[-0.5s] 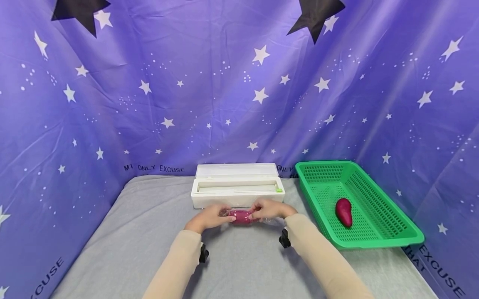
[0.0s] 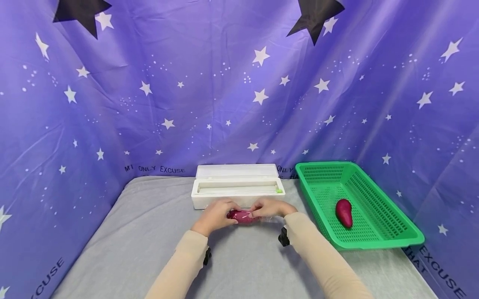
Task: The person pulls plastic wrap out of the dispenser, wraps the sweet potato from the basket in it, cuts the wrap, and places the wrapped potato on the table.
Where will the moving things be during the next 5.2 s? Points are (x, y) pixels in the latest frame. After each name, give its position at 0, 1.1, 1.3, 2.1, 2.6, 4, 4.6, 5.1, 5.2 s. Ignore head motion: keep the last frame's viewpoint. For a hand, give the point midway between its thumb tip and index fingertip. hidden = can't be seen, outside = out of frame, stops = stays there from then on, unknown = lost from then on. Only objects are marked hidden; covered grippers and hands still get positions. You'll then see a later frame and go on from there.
left hand: (243, 217) (242, 212) (242, 212) (239, 211) (216, 189) (202, 189) stops
right hand: (254, 218) (253, 211) (254, 211) (253, 211) (253, 211) (266, 192) (279, 190) stops

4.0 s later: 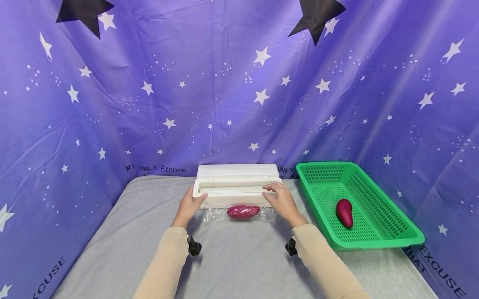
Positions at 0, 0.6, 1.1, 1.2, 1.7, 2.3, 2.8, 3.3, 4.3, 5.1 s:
small green slide cutter: hidden (281, 190) (281, 192) (281, 192) (277, 191) (273, 191) (268, 191) (266, 192) (262, 191) (257, 191)
right hand: (266, 192) (280, 190) (281, 192) (281, 193) (279, 193) (278, 193) (275, 193) (270, 193) (267, 193) (261, 191)

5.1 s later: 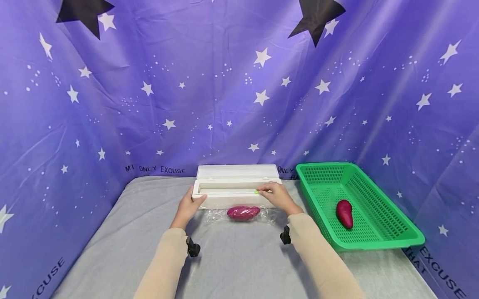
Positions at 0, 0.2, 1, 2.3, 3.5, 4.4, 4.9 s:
small green slide cutter: (257, 192) (257, 192) (251, 192) (229, 193) (219, 193) (206, 194) (204, 193)
right hand: (261, 192) (261, 192) (254, 192) (233, 193) (222, 193) (210, 193) (207, 193)

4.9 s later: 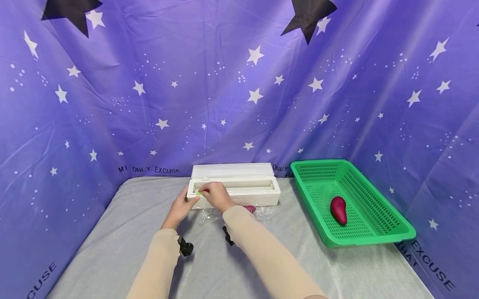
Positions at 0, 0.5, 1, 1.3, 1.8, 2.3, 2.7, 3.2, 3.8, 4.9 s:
purple sweet potato: (249, 208) (249, 208) (249, 208) (249, 208) (249, 208) (249, 208) (249, 208) (249, 208) (236, 214) (233, 223)
clear plastic wrap sheet: (258, 213) (258, 213) (258, 213) (258, 213) (258, 213) (258, 213) (258, 213) (258, 213) (239, 211) (237, 217)
left hand: (198, 191) (197, 190) (196, 190) (197, 190) (196, 191) (193, 187) (208, 189) (233, 208) (236, 214) (234, 220)
right hand: (202, 192) (200, 192) (198, 193) (196, 194) (195, 190) (206, 190) (223, 196) (240, 208) (250, 212) (249, 222)

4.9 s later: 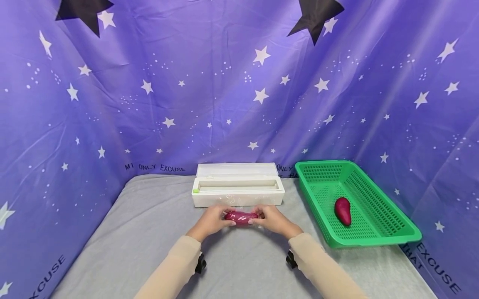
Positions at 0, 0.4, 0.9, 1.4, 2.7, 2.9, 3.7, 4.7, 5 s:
purple sweet potato: (242, 218) (242, 222) (243, 221) (242, 224) (242, 232) stops
clear plastic wrap sheet: (242, 215) (241, 218) (241, 218) (240, 220) (242, 228) (242, 227) (246, 229) (243, 230) (243, 231)
left hand: (238, 218) (238, 223) (237, 224) (236, 227) (238, 230) (237, 230) (244, 232) (242, 232) (239, 234)
right hand: (253, 220) (253, 226) (252, 224) (250, 222) (257, 231) (257, 230) (258, 231) (253, 234) (253, 235)

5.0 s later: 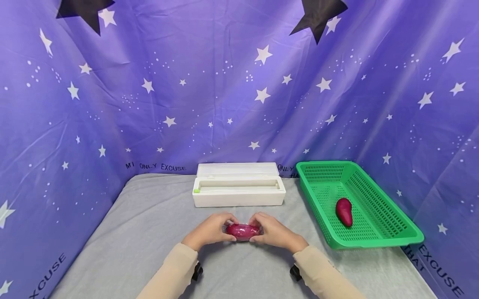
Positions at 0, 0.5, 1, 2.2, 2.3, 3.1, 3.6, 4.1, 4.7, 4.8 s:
left hand: (240, 234) (240, 226) (241, 221) (238, 215) (239, 217) (244, 229) (245, 238) (245, 252) (249, 248) (248, 247)
right hand: (253, 235) (254, 232) (255, 226) (251, 220) (251, 220) (251, 226) stops

